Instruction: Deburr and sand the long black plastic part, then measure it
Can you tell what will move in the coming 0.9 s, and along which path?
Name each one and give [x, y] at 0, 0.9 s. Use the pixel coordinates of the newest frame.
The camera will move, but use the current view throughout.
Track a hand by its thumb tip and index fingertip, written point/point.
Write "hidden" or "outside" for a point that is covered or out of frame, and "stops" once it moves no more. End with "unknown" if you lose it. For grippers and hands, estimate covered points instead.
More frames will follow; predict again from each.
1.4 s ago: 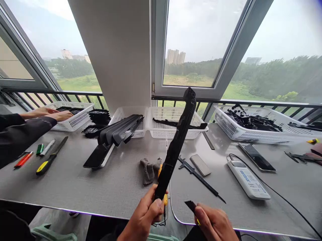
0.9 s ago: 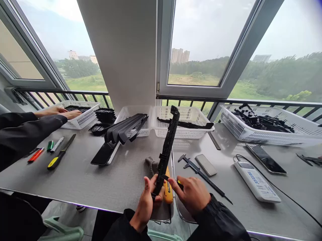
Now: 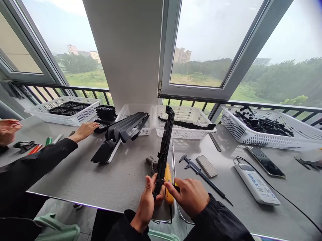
yellow and black deburring knife: [175, 186] [186, 160]
left hand: [148, 175]/[165, 180] [160, 177]/[164, 178]
right hand: [168, 179]/[180, 189] [174, 158]/[184, 171]

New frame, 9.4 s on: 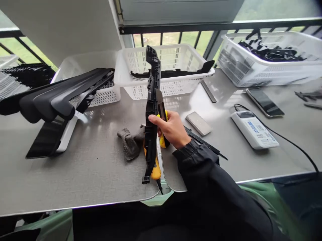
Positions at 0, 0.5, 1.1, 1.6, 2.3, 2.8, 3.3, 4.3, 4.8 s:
long black plastic part: [152, 114] [147, 125] [145, 118] [141, 112] [129, 118] [135, 118] [133, 118] [138, 121] [140, 124]
yellow and black deburring knife: [164, 119] [160, 116] [160, 111] [152, 111] [146, 124] [154, 113] [155, 114] [158, 111] [161, 107]
right hand: [146, 115]/[159, 124] [140, 114]/[155, 125] [139, 105]/[151, 122] [137, 108]/[147, 121] [137, 121]/[154, 130] [145, 108]/[153, 124] [145, 109]/[158, 122] [146, 102]/[158, 120] [150, 100]/[161, 117]

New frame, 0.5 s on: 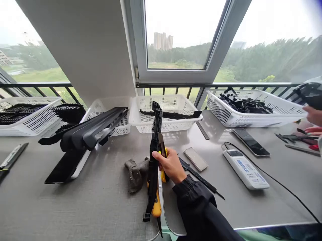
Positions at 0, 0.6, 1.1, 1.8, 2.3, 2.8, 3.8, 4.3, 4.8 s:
long black plastic part: [154, 159] [154, 154] [150, 147] [141, 152] [145, 152] [143, 152] [147, 155] stops
yellow and black deburring knife: [165, 153] [165, 149] [159, 147] [153, 157] [160, 148] [161, 149] [163, 147] [165, 144] [162, 145]
right hand: [150, 151]/[161, 159] [151, 145]/[158, 156] [148, 145]/[154, 154] [146, 154]/[159, 163] [153, 144]/[159, 157] [153, 144]/[163, 156] [155, 140]/[162, 154] [158, 138]/[166, 152] [156, 139]/[163, 153]

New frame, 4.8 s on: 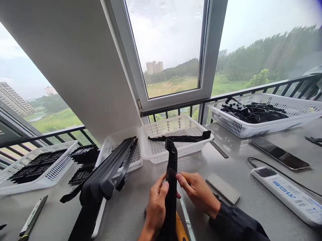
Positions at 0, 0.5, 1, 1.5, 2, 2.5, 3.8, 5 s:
long black plastic part: [171, 195] [170, 198] [168, 205] [165, 209] [165, 214] [165, 213] [170, 218] [169, 220]
yellow and black deburring knife: [183, 179] [183, 184] [183, 182] [184, 179] [185, 183] [186, 182] [187, 184] [187, 185]
left hand: [167, 178]/[172, 173] [170, 179]/[170, 174] [162, 177]/[167, 174] [163, 181]/[164, 170] [161, 175]/[162, 173] [162, 175]/[163, 172] [168, 183]/[170, 177] [168, 180]/[169, 180]

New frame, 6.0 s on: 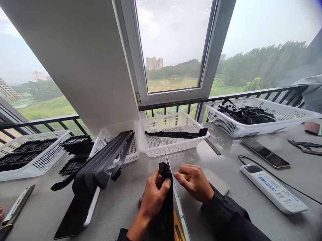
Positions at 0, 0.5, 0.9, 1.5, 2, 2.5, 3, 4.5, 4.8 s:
left hand: [171, 178]/[171, 179] [172, 179]/[173, 179] [172, 179]/[172, 182] [170, 177]/[170, 179] [169, 176]/[169, 178] [168, 175]/[169, 174] [170, 176]/[173, 172] [166, 174]/[166, 165] [163, 172]/[163, 162]

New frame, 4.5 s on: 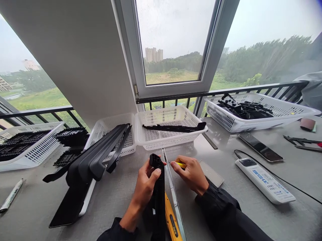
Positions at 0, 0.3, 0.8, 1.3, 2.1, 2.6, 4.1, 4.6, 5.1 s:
long black plastic part: [159, 204] [158, 201] [161, 201] [160, 200] [157, 199] [161, 196] [157, 191] [159, 188] [161, 188]
yellow and black deburring knife: [180, 165] [179, 167] [178, 167] [180, 164] [176, 170] [178, 165] [174, 179] [177, 169] [174, 171]
left hand: [161, 167]/[162, 158] [159, 164]/[159, 155] [160, 162]/[156, 150] [160, 161]/[151, 147] [152, 157]/[151, 151] [158, 161]/[162, 160] [147, 155]/[150, 151] [149, 157]/[154, 152] [154, 161]/[158, 154]
right hand: [171, 161]/[179, 171] [170, 164]/[180, 174] [169, 164]/[180, 174] [170, 161]/[179, 171] [166, 170]/[179, 175] [168, 163]/[179, 171] [163, 182]/[178, 185] [167, 167]/[178, 178] [165, 168]/[179, 178]

